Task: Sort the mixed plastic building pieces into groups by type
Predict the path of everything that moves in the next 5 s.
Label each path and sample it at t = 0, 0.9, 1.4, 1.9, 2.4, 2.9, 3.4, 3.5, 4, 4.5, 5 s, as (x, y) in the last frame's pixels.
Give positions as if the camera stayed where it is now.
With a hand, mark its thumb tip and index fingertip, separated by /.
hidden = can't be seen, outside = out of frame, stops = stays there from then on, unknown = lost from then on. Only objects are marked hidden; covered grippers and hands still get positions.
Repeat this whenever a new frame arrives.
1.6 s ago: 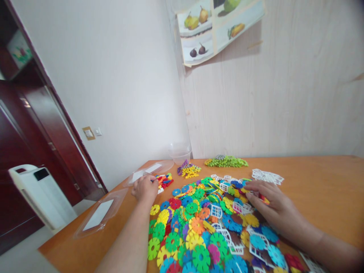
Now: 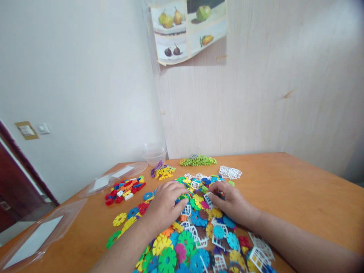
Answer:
yellow building brick: hidden (198, 198) (151, 189) (118, 183) (116, 185) hidden hidden hidden hidden hidden hidden
lime green building brick: hidden hidden hidden hidden hidden hidden hidden hidden hidden (210, 194) (197, 206)
left hand: (187, 201)/(191, 195) (194, 206)/(197, 201) (155, 180)/(156, 177) (116, 187)/(115, 186) (118, 189)/(114, 192) (117, 179)/(117, 179) (178, 191)/(181, 187) (183, 196)/(186, 192) (185, 198)/(189, 195) (188, 202)/(192, 196) (201, 214)/(201, 204)
right hand: (210, 195)/(211, 196) (210, 189)/(212, 194) (214, 190)/(212, 195) (213, 194)/(210, 194) (213, 195)/(210, 194) (216, 188)/(214, 185) (207, 201)/(200, 191) (207, 201)/(200, 193) (211, 197)/(203, 188) (211, 196)/(210, 195) (203, 204)/(204, 209)

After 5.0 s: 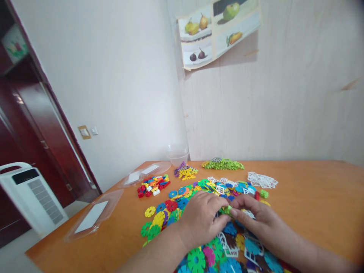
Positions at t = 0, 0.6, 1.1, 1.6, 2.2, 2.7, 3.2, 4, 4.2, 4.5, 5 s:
lime green building brick: (227, 210) (181, 174) (153, 178) (156, 178) (159, 177) (159, 177) (159, 177) (159, 177) (159, 177) (159, 177) hidden
lime green building brick: (264, 194) (264, 194) (264, 194) (264, 194) (264, 194) (264, 194) (251, 199) (225, 210) (227, 215) (218, 204) (152, 177)
left hand: (230, 219)/(230, 209) (181, 178)/(182, 174) (153, 179)/(153, 177) (153, 180)/(155, 178) (164, 175)/(166, 174) (192, 185)/(192, 182) (201, 190)/(203, 188) (231, 221)/(228, 208) (233, 222)/(229, 217) (218, 209)/(221, 204) (154, 177)/(155, 174)
right hand: (232, 210)/(233, 214) (245, 194)/(243, 198) (245, 197)/(244, 201) (245, 197)/(244, 201) (255, 187)/(251, 182) (268, 183)/(262, 180) (258, 194)/(253, 189) (232, 203)/(230, 197) (230, 207)/(230, 202) (234, 205)/(232, 202) (251, 194)/(250, 197)

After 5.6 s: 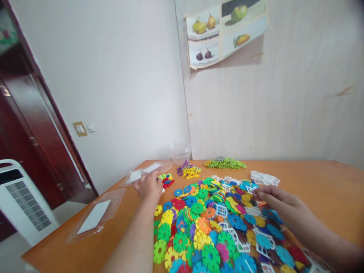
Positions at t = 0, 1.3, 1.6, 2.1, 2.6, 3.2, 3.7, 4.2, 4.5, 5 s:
long red building brick: hidden (252, 190) (240, 202) (202, 178) (153, 176) (156, 179) hidden hidden hidden hidden
left hand: (159, 179)/(160, 174) (206, 187)/(208, 186) (230, 206)/(233, 199) (199, 181)/(201, 181) (152, 177)/(152, 180) (154, 180)/(155, 181) (171, 175)/(171, 176) (191, 178)/(191, 179) (193, 173)/(192, 174) (206, 163)/(202, 163)
right hand: (259, 192)/(256, 195) (261, 195)/(260, 197) (250, 207)/(246, 205) (253, 200)/(249, 196) (256, 197)/(253, 196) (256, 195)/(253, 196) (258, 193)/(254, 195) (265, 182)/(262, 185) (278, 174)/(271, 175) (326, 265)/(294, 227)

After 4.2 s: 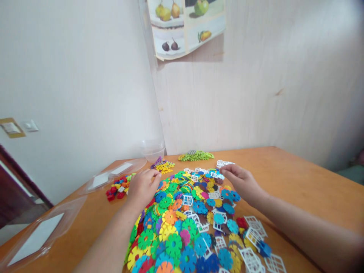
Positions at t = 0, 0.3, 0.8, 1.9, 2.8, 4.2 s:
left hand: (160, 175)/(161, 177) (160, 170)/(161, 171) (171, 159)/(169, 159) (199, 179)/(199, 181) (205, 192)/(196, 179) (200, 191)/(197, 188)
right hand: (223, 170)/(221, 173) (230, 162)/(227, 164) (255, 228)/(239, 204) (221, 184)/(212, 178) (207, 178)/(204, 180) (220, 185)/(221, 184)

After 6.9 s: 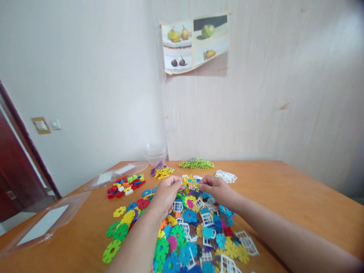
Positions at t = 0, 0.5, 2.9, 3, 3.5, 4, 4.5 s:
small yellow connector piece: (192, 184) (193, 177) hidden (178, 165) hidden hidden hidden
left hand: (183, 181)/(184, 182) (152, 173)/(154, 174) (144, 176)/(145, 176) (145, 175)/(146, 175) (156, 174)/(158, 175) (164, 174)/(165, 176) (171, 177)/(172, 180)
right hand: (200, 186)/(201, 189) (200, 179)/(202, 183) (172, 168)/(174, 169) (175, 172)/(176, 174) (181, 204)/(183, 193) (198, 197)/(194, 199) (193, 192)/(191, 192)

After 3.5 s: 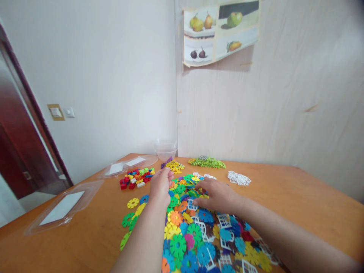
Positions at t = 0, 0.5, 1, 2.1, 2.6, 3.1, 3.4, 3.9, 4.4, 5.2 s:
white window frame piece: hidden hidden hidden hidden hidden (205, 178) (204, 179) (204, 178) (205, 178) (233, 174)
left hand: (170, 169)/(170, 170) (178, 169)/(178, 172) (185, 173)/(185, 177) (193, 173)/(191, 180) (193, 177)/(191, 186) (195, 197)/(198, 193) (186, 185)/(188, 184) (184, 178)/(183, 184) (189, 178)/(185, 185) (187, 172)/(184, 179)
right hand: (195, 201)/(197, 191) (212, 196)/(207, 197) (207, 190)/(204, 190) (194, 191)/(194, 192) (208, 179)/(206, 181) (208, 187)/(207, 183) (209, 188)/(207, 187) (208, 185)/(209, 187) (211, 179)/(211, 181) (233, 169)/(234, 170)

